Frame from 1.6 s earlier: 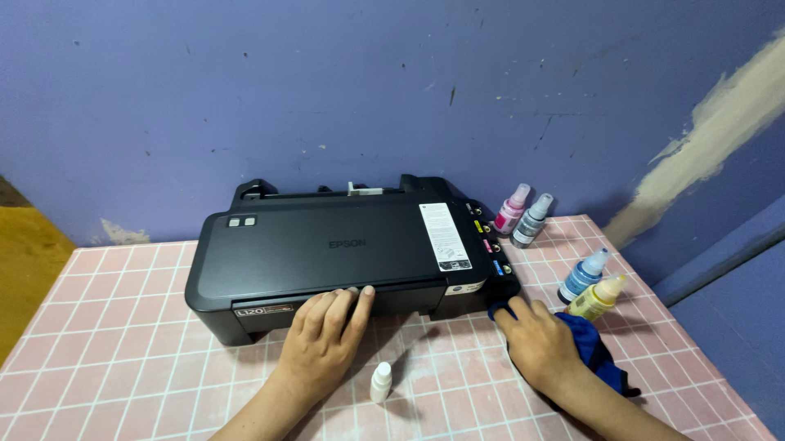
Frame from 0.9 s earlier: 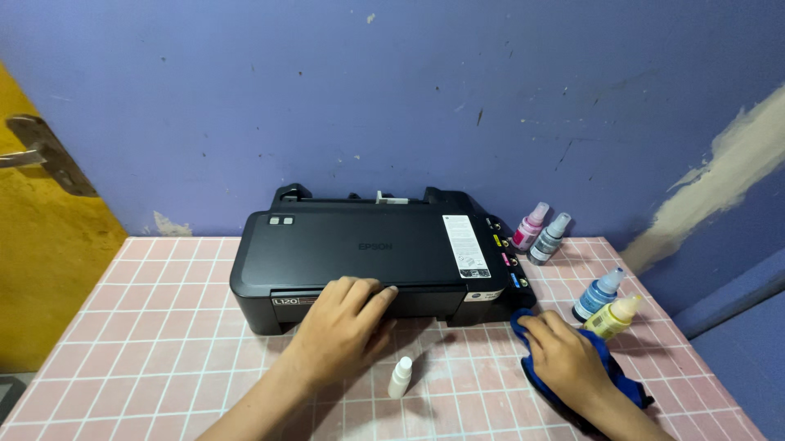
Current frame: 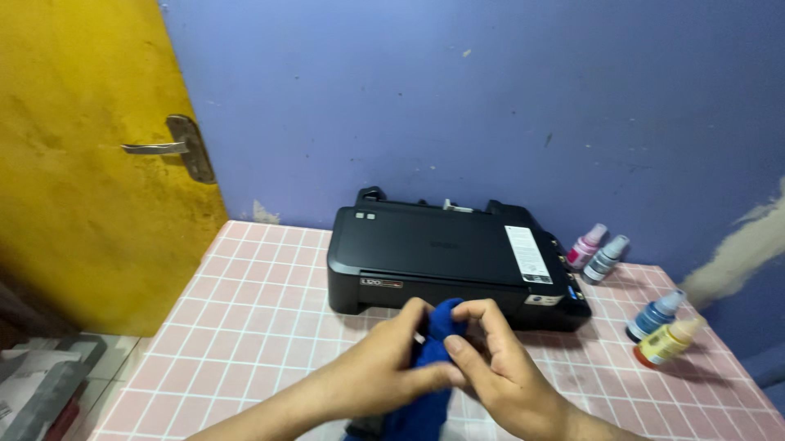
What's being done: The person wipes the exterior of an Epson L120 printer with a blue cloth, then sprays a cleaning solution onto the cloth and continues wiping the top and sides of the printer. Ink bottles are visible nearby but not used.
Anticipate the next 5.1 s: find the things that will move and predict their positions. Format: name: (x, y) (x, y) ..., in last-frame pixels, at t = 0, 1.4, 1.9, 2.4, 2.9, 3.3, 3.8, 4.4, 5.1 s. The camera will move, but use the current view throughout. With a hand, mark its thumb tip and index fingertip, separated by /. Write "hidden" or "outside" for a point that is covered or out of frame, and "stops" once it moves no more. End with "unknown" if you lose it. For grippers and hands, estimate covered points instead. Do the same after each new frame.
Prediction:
blue cleaning cloth: (427, 380) (336, 312) (333, 315) (338, 298) (324, 267) (358, 264) (341, 247) (359, 259) (348, 253)
small white spray bottle: (420, 339) (419, 285) (423, 269) (444, 248) (446, 249) (448, 249) (448, 248) (458, 247) (457, 246)
left hand: (456, 379)/(436, 336) (345, 245)/(328, 233) (369, 264)/(342, 230) (397, 250)/(356, 213) (412, 268)/(374, 225) (395, 211)/(366, 184) (419, 261)/(388, 215) (413, 225)/(387, 192) (420, 244)/(397, 211)
right hand: (454, 350)/(448, 320) (406, 293)/(408, 276) (411, 272)/(417, 256) (433, 249)/(441, 236) (436, 249)/(444, 235) (439, 248)/(446, 238) (440, 247)/(448, 234) (450, 243)/(455, 229) (449, 243)/(454, 230)

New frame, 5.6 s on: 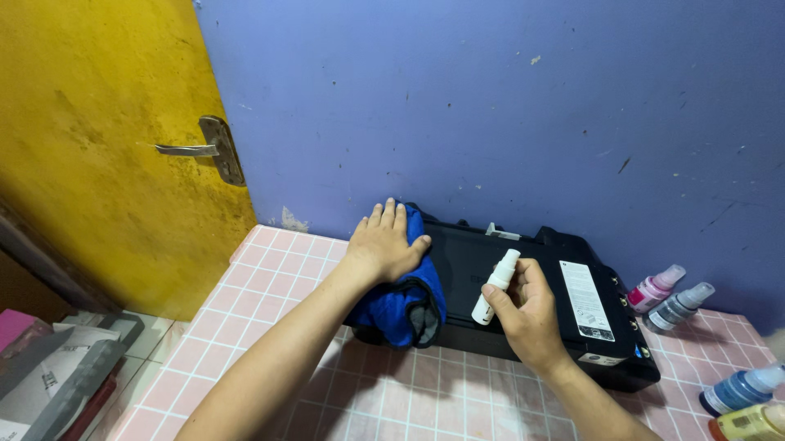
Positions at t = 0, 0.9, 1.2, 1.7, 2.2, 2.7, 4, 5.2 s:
blue cleaning cloth: (396, 292) (395, 275) (370, 281) (383, 300) (386, 302) (409, 277) (368, 306) (375, 287)
small white spray bottle: (495, 287) (504, 282) (506, 283) (500, 284) (500, 282) (507, 284) (491, 284) (544, 280)
left hand: (426, 237)/(397, 203) (474, 265)/(454, 222) (448, 305)/(428, 251) (413, 244)/(390, 208) (430, 274)/(403, 228) (484, 272)/(468, 229) (395, 323)/(383, 271) (487, 325)/(462, 273)
right hand: (487, 286)/(494, 273) (498, 281)/(503, 264) (501, 282)/(505, 265) (492, 283)/(500, 268) (493, 280)/(498, 269) (505, 282)/(507, 244) (478, 290)/(472, 257) (526, 277)/(537, 246)

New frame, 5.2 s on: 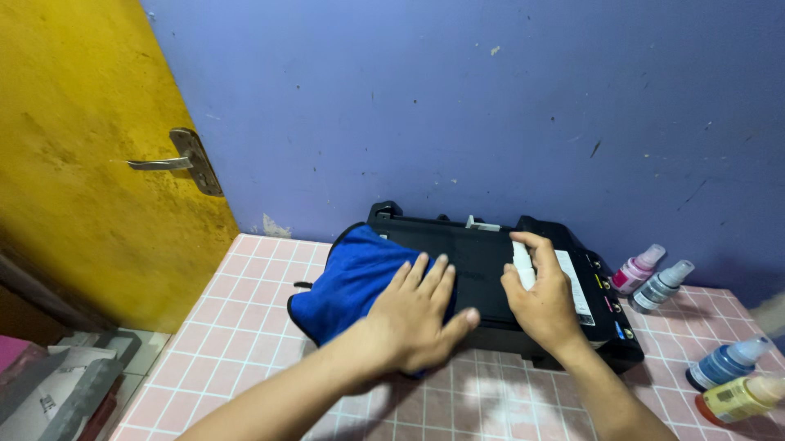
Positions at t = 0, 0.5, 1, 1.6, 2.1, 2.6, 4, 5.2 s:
blue cleaning cloth: (358, 288) (390, 276) (401, 269) (361, 306) (399, 267) (398, 274) (358, 308) (373, 291)
left hand: (470, 317)/(444, 267) (467, 249)/(433, 226) (500, 280)/(468, 227) (412, 284)/(382, 236) (488, 272)/(461, 223) (492, 324)/(477, 265) (394, 259)/(362, 222) (406, 232)/(372, 197)
right hand: (506, 265)/(515, 234) (505, 267)/(515, 232) (501, 272)/(508, 236) (502, 274)/(510, 239) (500, 271)/(507, 236) (522, 256)/(527, 233) (497, 267)/(507, 237) (493, 275)/(501, 242)

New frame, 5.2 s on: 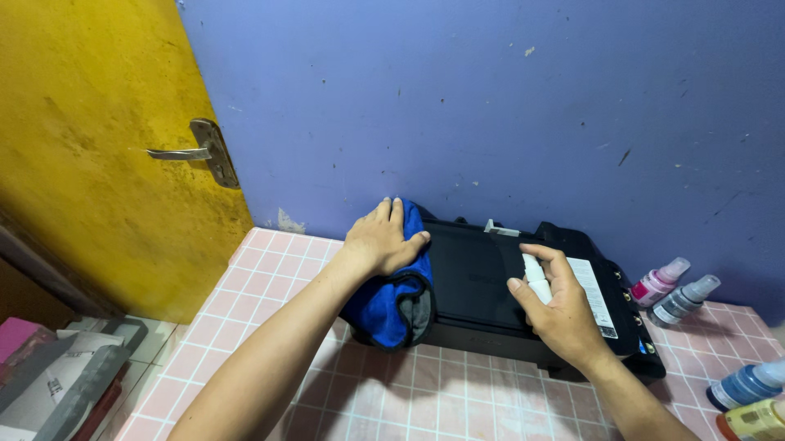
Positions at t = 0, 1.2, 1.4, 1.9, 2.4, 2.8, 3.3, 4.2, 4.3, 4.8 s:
blue cleaning cloth: (390, 292) (383, 298) (372, 312) (315, 402) (276, 424) (276, 424) (277, 427) (387, 282) (392, 272) (400, 286)
small white spray bottle: (537, 279) (534, 278) (524, 273) (340, 273) (276, 269) (274, 278) (272, 283) stops
left hand: (425, 233)/(391, 197) (419, 249)/(378, 209) (394, 257)/(353, 224) (336, 355)/(332, 346) (292, 282)/(284, 267) (287, 290)/(278, 279) (281, 300)/(260, 284) (343, 268)/(341, 250) (353, 275)/(352, 262) (341, 275)/(335, 255)
right hand: (514, 282)/(523, 248) (511, 283)/(521, 247) (509, 275)/(511, 244) (342, 265)/(340, 240) (284, 268)/(273, 247) (265, 385)/(271, 363) (287, 408)/(286, 387) (405, 232)/(411, 217) (420, 219)/(427, 203) (393, 306)/(376, 260)

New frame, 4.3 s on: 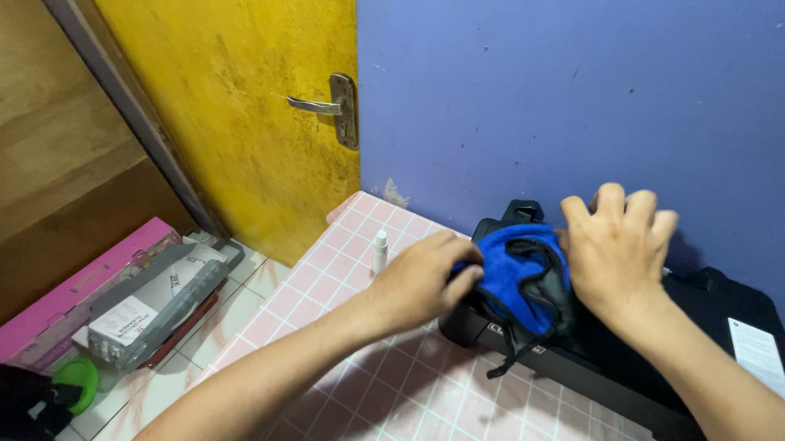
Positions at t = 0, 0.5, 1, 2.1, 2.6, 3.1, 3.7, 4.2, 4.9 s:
blue cleaning cloth: (521, 282) (515, 298) (525, 303) (581, 322) (511, 282) (594, 334) (485, 285) (568, 329) (531, 303)
left hand: (479, 274)/(480, 258) (455, 267)/(451, 244) (492, 337)/(455, 248) (490, 337)/(453, 251) (487, 335)/(457, 248) (492, 337)/(455, 250) (479, 326)/(476, 274) (491, 338)/(457, 252) (482, 330)/(466, 259)
right hand: (560, 232)/(573, 215) (501, 316)/(489, 260) (493, 308)/(481, 244) (540, 300)/(539, 239) (469, 273)/(466, 222) (567, 326)/(570, 260) (433, 269)/(434, 223) (534, 327)/(524, 261) (483, 277)/(494, 226)

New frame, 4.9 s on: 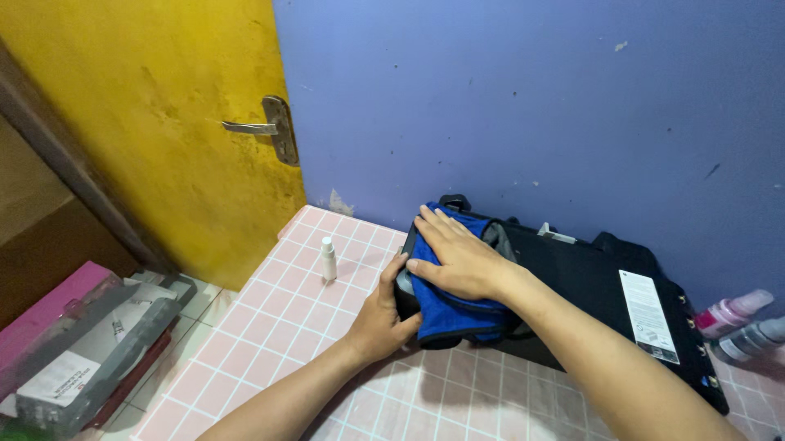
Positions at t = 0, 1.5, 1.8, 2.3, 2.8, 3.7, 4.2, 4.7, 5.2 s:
blue cleaning cloth: (459, 282) (483, 300) (588, 339) (647, 380) (473, 306) (581, 377) (444, 338) (432, 331) (455, 334)
left hand: (423, 315)/(400, 253) (427, 316)/(390, 249) (426, 317)/(392, 252) (425, 315)/(390, 250) (385, 300)/(389, 250) (368, 288)/(400, 255) (342, 270)/(398, 257) (341, 263)/(398, 258) (342, 263)/(397, 257)
right hand: (416, 266)/(421, 219) (438, 308)/(443, 242) (545, 341)/(548, 269) (637, 403)/(599, 312) (407, 318)/(403, 260) (549, 420)/(519, 395) (391, 363)/(364, 340) (408, 367)/(385, 338) (412, 361)/(403, 335)

